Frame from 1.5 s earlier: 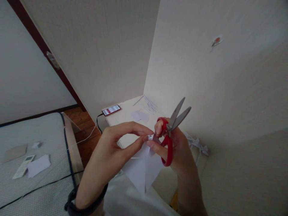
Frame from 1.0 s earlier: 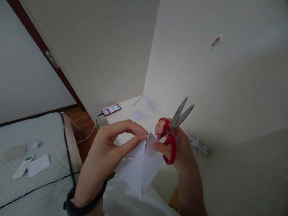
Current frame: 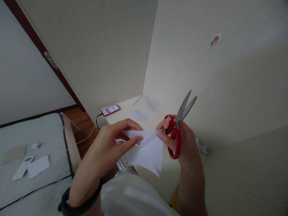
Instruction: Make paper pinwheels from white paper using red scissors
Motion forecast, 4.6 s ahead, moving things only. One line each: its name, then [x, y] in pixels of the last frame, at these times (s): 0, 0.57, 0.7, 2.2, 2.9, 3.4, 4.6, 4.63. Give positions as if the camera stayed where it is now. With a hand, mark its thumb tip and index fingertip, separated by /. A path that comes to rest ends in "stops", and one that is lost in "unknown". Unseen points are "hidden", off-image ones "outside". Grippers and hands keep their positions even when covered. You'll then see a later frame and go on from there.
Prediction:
red-handled scissors: [176, 122] [171, 123] [170, 125] [173, 125] [173, 126] [175, 126] [175, 120] [174, 121]
left hand: [141, 137]/[142, 136] [144, 136]/[147, 139] [146, 135]/[148, 141] [146, 139]/[147, 145] [144, 136]/[147, 140] [145, 135]/[147, 139] [148, 145]/[149, 149] [148, 144]/[148, 149]
right hand: [156, 132]/[166, 131] [150, 135]/[159, 132] [149, 134]/[159, 132] [149, 138]/[162, 136] [148, 137]/[160, 135] [149, 137]/[161, 135] [153, 145]/[160, 135] [152, 146]/[160, 136]

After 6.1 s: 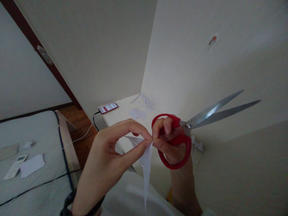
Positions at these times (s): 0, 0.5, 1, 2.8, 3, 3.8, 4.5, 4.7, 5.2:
red-handled scissors: [188, 125] [189, 130] [185, 128] [165, 131] [173, 126] [169, 132] [170, 127] [178, 122] [169, 127]
white paper square with diagonal slits: [146, 159] [143, 160] [134, 161] [135, 150] [139, 150] [135, 141] [137, 148] [138, 153] [142, 157]
left hand: [148, 141]/[152, 144] [153, 142]/[151, 146] [148, 136]/[148, 142] [142, 130]/[143, 133] [143, 131]/[140, 133] [129, 120]/[132, 119] [144, 136]/[144, 134] [140, 134]/[141, 133] [146, 139]/[148, 142]
right hand: [149, 141]/[166, 137] [146, 142]/[167, 140] [183, 144]/[166, 138] [149, 140]/[155, 142] [169, 162]/[161, 138] [147, 154]/[160, 145] [151, 138]/[161, 137] [155, 133]/[165, 132] [149, 137]/[158, 135]

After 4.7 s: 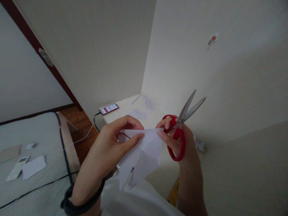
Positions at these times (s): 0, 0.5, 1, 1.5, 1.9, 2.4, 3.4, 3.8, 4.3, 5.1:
red-handled scissors: [179, 121] [171, 127] [182, 127] [177, 122] [171, 121] [174, 120] [177, 126] [179, 124] [180, 123] [188, 127]
white paper square with diagonal slits: [140, 153] [144, 157] [141, 153] [141, 155] [140, 155] [141, 154] [140, 153] [140, 143] [148, 178] [149, 173]
left hand: [141, 134]/[142, 133] [147, 138]/[149, 141] [145, 137]/[149, 140] [145, 136]/[151, 140] [145, 136]/[151, 139] [149, 138]/[153, 139] [145, 134]/[148, 137] [146, 134]/[149, 138] [153, 146]/[151, 148] [151, 142]/[154, 146]
right hand: [157, 132]/[167, 132] [151, 136]/[159, 135] [156, 132]/[165, 133] [153, 135]/[163, 133] [148, 139]/[159, 133] [150, 136]/[162, 132] [150, 134]/[162, 134] [154, 132]/[163, 131] [153, 145]/[164, 136] [151, 146]/[167, 138]

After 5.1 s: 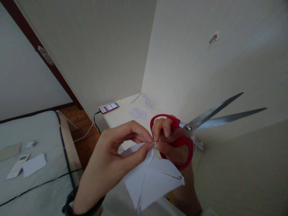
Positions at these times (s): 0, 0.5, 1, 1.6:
red-handled scissors: [188, 128] [189, 131] [156, 135] [152, 139]
white paper square with diagonal slits: [148, 174] [145, 177] [137, 182] [133, 184]
left hand: [151, 143]/[153, 147] [152, 142]/[154, 145] [146, 137]/[146, 140] [136, 143]/[145, 142]
right hand: [150, 147]/[166, 139] [154, 140]/[167, 141] [147, 144]/[155, 141] [145, 146]/[153, 146]

